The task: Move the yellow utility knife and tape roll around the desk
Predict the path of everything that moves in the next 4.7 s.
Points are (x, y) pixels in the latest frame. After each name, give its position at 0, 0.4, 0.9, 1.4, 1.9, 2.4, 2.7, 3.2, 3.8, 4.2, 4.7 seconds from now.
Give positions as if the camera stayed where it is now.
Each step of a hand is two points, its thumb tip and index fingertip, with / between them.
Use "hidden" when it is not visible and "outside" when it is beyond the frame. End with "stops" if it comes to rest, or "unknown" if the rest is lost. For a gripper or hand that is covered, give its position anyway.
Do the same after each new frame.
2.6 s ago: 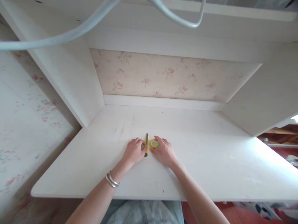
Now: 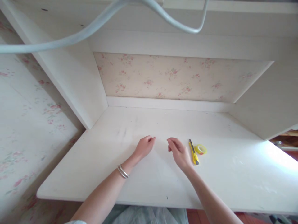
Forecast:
yellow utility knife: (194, 152) (194, 152) (194, 152) (194, 152) (194, 152) (194, 152) (194, 152) (194, 152) (193, 148) (164, 137) (132, 125)
yellow tape roll: (201, 149) (201, 149) (201, 149) (201, 149) (201, 149) (201, 149) (201, 149) (201, 149) (201, 149) (200, 148) (163, 136)
yellow tape roll: (200, 151) (200, 151) (200, 151) (200, 151) (200, 151) (200, 151) (200, 151) (200, 151) (200, 151) (199, 150) (163, 139)
left hand: (155, 137)/(154, 145) (148, 136)/(150, 142) (149, 136)/(151, 143) (149, 136)/(150, 144) (149, 138)/(150, 145) (149, 139)/(150, 147) (150, 145)/(150, 152) (155, 144)/(156, 149) (204, 166)/(200, 160) (164, 144)/(165, 144) (131, 130)/(133, 130)
right hand: (169, 141)/(167, 142) (149, 135)/(148, 143) (151, 137)/(149, 142) (151, 136)/(149, 143) (151, 137)/(149, 145) (151, 138)/(151, 147) (152, 145)/(152, 154) (161, 146)/(157, 150) (205, 155)/(204, 144) (197, 149)/(197, 142) (162, 140)/(163, 131)

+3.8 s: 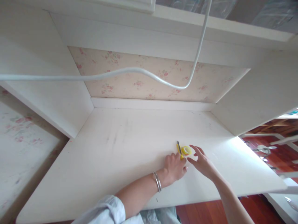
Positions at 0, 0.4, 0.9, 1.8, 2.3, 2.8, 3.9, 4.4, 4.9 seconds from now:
yellow utility knife: (180, 151) (155, 142) (123, 131) (121, 131) (122, 130) (121, 133) (122, 124) (120, 119) (115, 125)
yellow tape roll: (186, 150) (186, 150) (154, 142) (121, 139) (122, 139) (119, 125) (119, 123) (115, 120) (115, 119)
yellow tape roll: (186, 152) (185, 152) (153, 144) (122, 141) (122, 140) (122, 140) (121, 135) (119, 133) (117, 131)
left hand: (188, 168)/(185, 162) (155, 151)/(156, 150) (122, 138)/(123, 137) (120, 142)/(120, 137) (123, 142)/(123, 134) (120, 126)/(121, 125) (120, 132)/(123, 124) (120, 130)/(124, 122) (152, 155)/(155, 155)
right hand: (190, 157)/(190, 146) (183, 151)/(184, 144) (152, 145)/(153, 136) (122, 142)/(121, 133) (142, 152)/(141, 145) (144, 152)/(142, 148) (144, 152)/(141, 149) (142, 154)/(138, 150) (140, 160)/(136, 150)

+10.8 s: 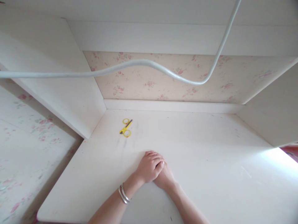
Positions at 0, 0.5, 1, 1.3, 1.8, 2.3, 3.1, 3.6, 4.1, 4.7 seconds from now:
yellow utility knife: (126, 128) (126, 128) (126, 128) (126, 128) (126, 128) (130, 122) (151, 145) (149, 162) (153, 157) (154, 156)
yellow tape roll: (126, 121) (126, 121) (126, 121) (126, 121) (126, 121) (126, 122) (145, 145) (145, 147) (150, 139) (163, 157)
yellow tape roll: (127, 133) (127, 133) (127, 133) (127, 133) (127, 133) (128, 134) (159, 160) (158, 164) (158, 164) (163, 161)
left hand: (163, 162)/(168, 163) (163, 162)/(167, 163) (163, 162)/(167, 163) (163, 162)/(167, 163) (140, 144)/(147, 141) (128, 131)/(130, 123) (155, 158)/(153, 146) (155, 170)/(156, 162) (156, 168)/(159, 162) (155, 167)/(158, 157)
right hand: (151, 166)/(148, 155) (152, 166)/(148, 156) (151, 166)/(147, 156) (151, 166)/(147, 155) (148, 164)/(143, 158) (148, 162)/(144, 158) (163, 152)/(160, 151) (146, 148)/(143, 145) (151, 142)/(148, 136) (161, 162)/(162, 152)

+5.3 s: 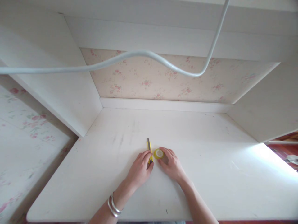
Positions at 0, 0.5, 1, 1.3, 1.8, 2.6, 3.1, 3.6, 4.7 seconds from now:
yellow utility knife: (150, 151) (150, 151) (150, 152) (150, 151) (150, 151) (151, 152) (175, 149) (188, 150) (188, 157)
yellow tape roll: (159, 153) (158, 154) (158, 156) (157, 156) (158, 155) (199, 155) stops
yellow tape roll: (158, 156) (158, 157) (158, 158) (157, 158) (158, 158) (198, 157) stops
left hand: (152, 163)/(154, 154) (152, 163)/(155, 154) (152, 163)/(155, 154) (152, 164)/(155, 154) (152, 163)/(155, 154) (153, 159)/(151, 153) (175, 157)/(175, 153) (195, 161)/(192, 157) (147, 146)/(150, 149)
right hand: (161, 159)/(159, 149) (159, 160)/(158, 149) (158, 161)/(158, 150) (158, 161)/(158, 150) (157, 161)/(158, 150) (195, 157)/(203, 151) (214, 157)/(214, 155) (214, 157)/(212, 154) (146, 144)/(144, 150)

